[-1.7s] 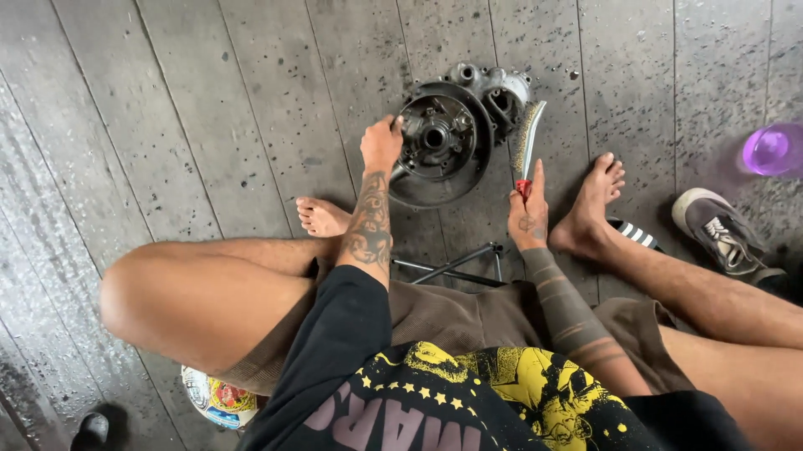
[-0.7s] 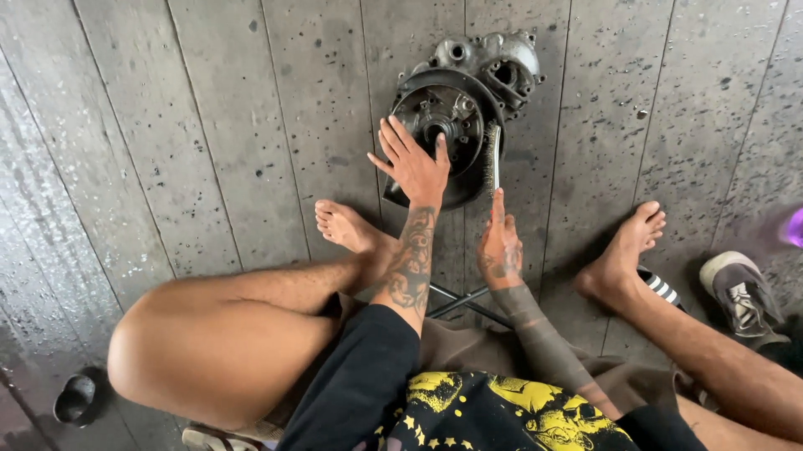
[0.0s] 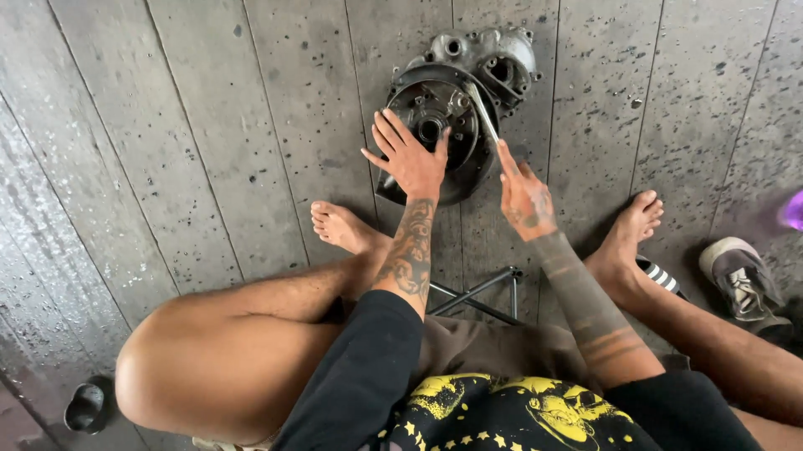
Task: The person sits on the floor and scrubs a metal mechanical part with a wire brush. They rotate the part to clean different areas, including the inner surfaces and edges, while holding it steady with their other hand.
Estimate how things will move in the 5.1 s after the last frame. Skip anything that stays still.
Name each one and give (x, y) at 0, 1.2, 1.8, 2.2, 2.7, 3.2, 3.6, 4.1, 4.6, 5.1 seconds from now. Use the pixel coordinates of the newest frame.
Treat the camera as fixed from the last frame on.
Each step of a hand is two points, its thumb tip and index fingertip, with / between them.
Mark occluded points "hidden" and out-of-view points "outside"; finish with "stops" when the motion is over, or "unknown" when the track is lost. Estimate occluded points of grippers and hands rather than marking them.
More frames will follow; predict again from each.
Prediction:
wire brush with red handle: (492, 134) (485, 121) (504, 181) (517, 153) (518, 163) (496, 197) (490, 192) (488, 125) (477, 119) (493, 144)
left hand: (445, 133)/(384, 115) (446, 137)/(390, 109) (447, 133)/(390, 109) (450, 137)/(397, 104) (452, 137)/(406, 97) (461, 137)/(407, 99) (457, 130)/(396, 104) (448, 122)/(384, 110) stops
right hand: (505, 177)/(498, 143) (494, 176)/(481, 129) (514, 204)/(507, 168) (534, 181)/(521, 149) (533, 194)/(523, 156) (502, 217)/(508, 181) (495, 218)/(505, 183) (485, 169)/(489, 134) (487, 160)/(489, 119) (496, 185)/(501, 148)

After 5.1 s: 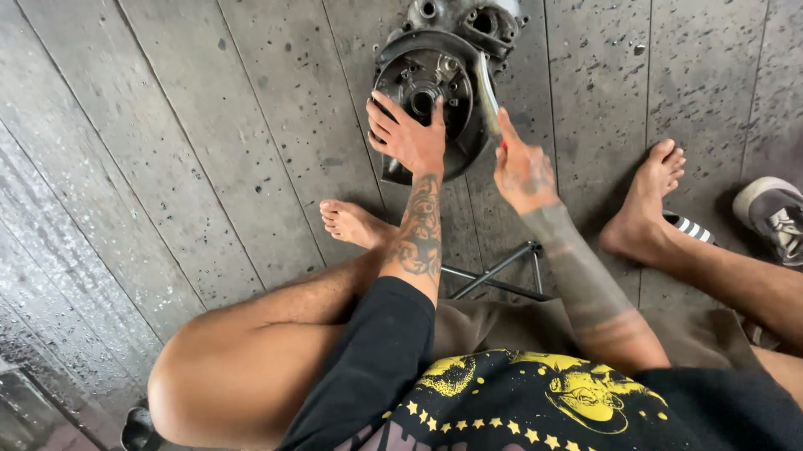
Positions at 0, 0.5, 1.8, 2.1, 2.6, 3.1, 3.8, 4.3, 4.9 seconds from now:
wire brush with red handle: (493, 113) (502, 150) (517, 141) (490, 188) (493, 184) (512, 197) (513, 184) stops
left hand: (440, 99)/(376, 94) (445, 102)/(380, 94) (430, 148)/(392, 134) (437, 152)/(401, 135) (444, 161)/(410, 152) stops
right hand: (501, 155)/(502, 115) (499, 182)/(502, 177) (518, 180)/(520, 140) (505, 220)/(505, 177) (493, 220)/(509, 173) (517, 213)/(514, 183) (518, 207)/(517, 179) (527, 206)/(521, 176) (518, 212)/(514, 174)

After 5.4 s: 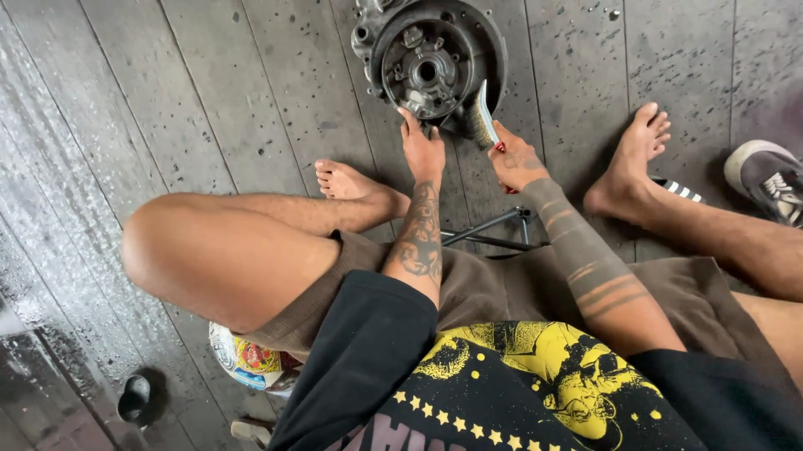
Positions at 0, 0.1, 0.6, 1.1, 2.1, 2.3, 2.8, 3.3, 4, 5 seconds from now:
wire brush with red handle: (492, 134) (490, 148) (479, 127) (483, 157) (558, 136) (528, 141) (471, 133) (479, 111) (481, 135) (481, 130)
left hand: (431, 130)/(397, 111) (431, 131)/(397, 111) (433, 130)/(398, 111) (433, 131)/(398, 111) (393, 115)/(395, 118) (408, 116)/(397, 95) (460, 114)/(389, 70) (464, 113)/(393, 67) stops
right hand: (495, 154)/(494, 130) (496, 160)/(494, 135) (484, 172)/(489, 125) (500, 179)/(490, 149) (560, 157)/(569, 121) (537, 158)/(535, 127) (491, 161)/(489, 154) (487, 131)/(496, 147) (496, 150)/(488, 119) (480, 131)/(492, 149)

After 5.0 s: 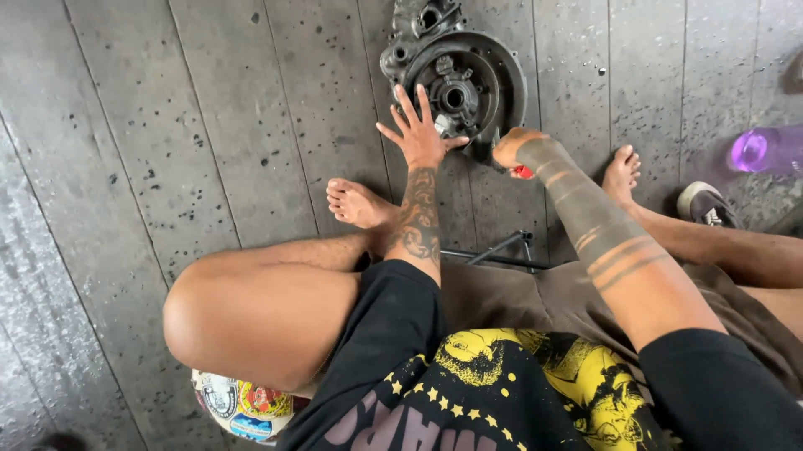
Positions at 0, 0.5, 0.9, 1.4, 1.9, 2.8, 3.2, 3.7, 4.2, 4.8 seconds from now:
wire brush with red handle: (506, 153) (516, 119) (519, 124) (502, 148) (516, 134) (503, 178) (504, 171) (520, 140) (520, 158) (525, 152)
right hand: (505, 153)/(515, 171) (508, 151)/(518, 147) (556, 119)/(544, 98) (490, 167)/(504, 162) (519, 169)/(519, 132) (541, 166)/(525, 164) (524, 158)/(521, 157) (522, 171)/(520, 152) (532, 158)/(518, 144) (536, 160)/(521, 143)

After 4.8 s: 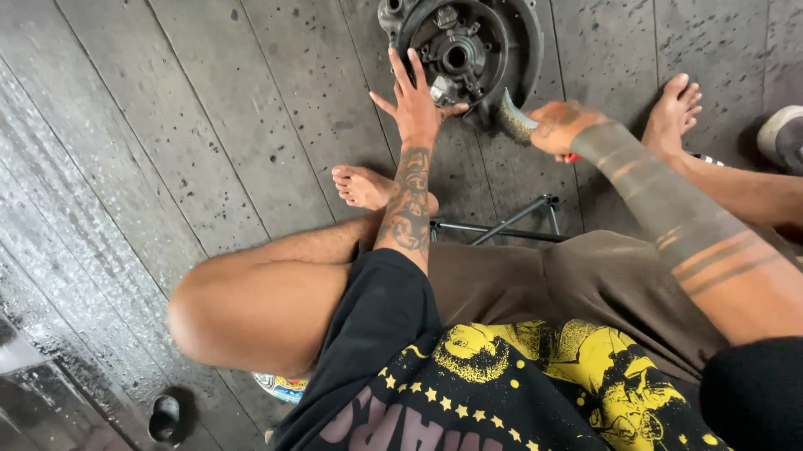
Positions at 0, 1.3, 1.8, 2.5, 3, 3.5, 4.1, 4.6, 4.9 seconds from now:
gray metal engine casing: (459, 43) (458, 57) (452, 105) (461, 104) stops
wire brush with red handle: (528, 125) (611, 131) (629, 92) (605, 108) (513, 84) (519, 73) (499, 54) (541, 82) (563, 79)
left hand: (472, 108)/(409, 56) (475, 125)/(414, 83) (476, 142)/(423, 126) (436, 92)/(391, 83) (439, 110)/(406, 112) (433, 110)/(404, 93) stops
right hand: (539, 135)/(525, 113) (616, 155)/(622, 127) (625, 113)/(638, 85) (612, 133)/(609, 116) (529, 96)/(524, 79) (537, 85)/(547, 87) (515, 70)/(514, 69) (554, 107)/(550, 95) (566, 92)/(562, 78)

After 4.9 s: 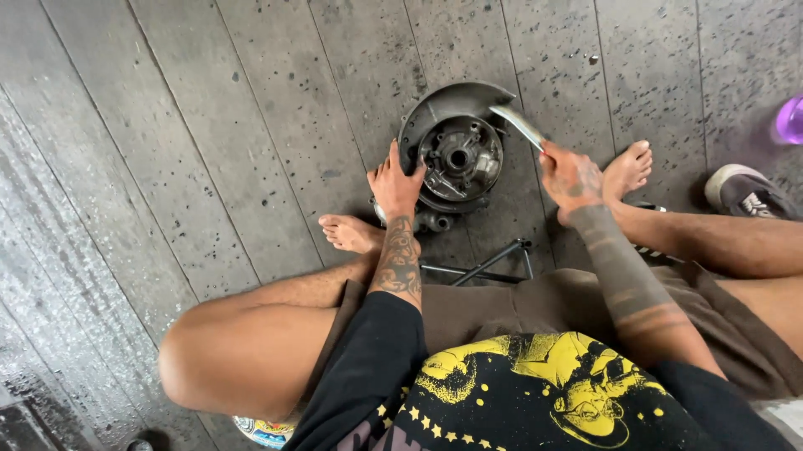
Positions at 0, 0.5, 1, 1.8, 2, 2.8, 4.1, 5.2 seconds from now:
wire brush with red handle: (534, 139) (531, 134) (525, 147) (541, 129) (532, 125) (482, 122) (539, 140) (476, 87)
right hand: (536, 151)/(534, 138) (537, 151)/(536, 142) (546, 156)/(541, 146) (550, 146)/(543, 138) (539, 144)/(533, 135) (502, 138)/(495, 127) (552, 154)/(549, 135) (486, 94)/(474, 90)

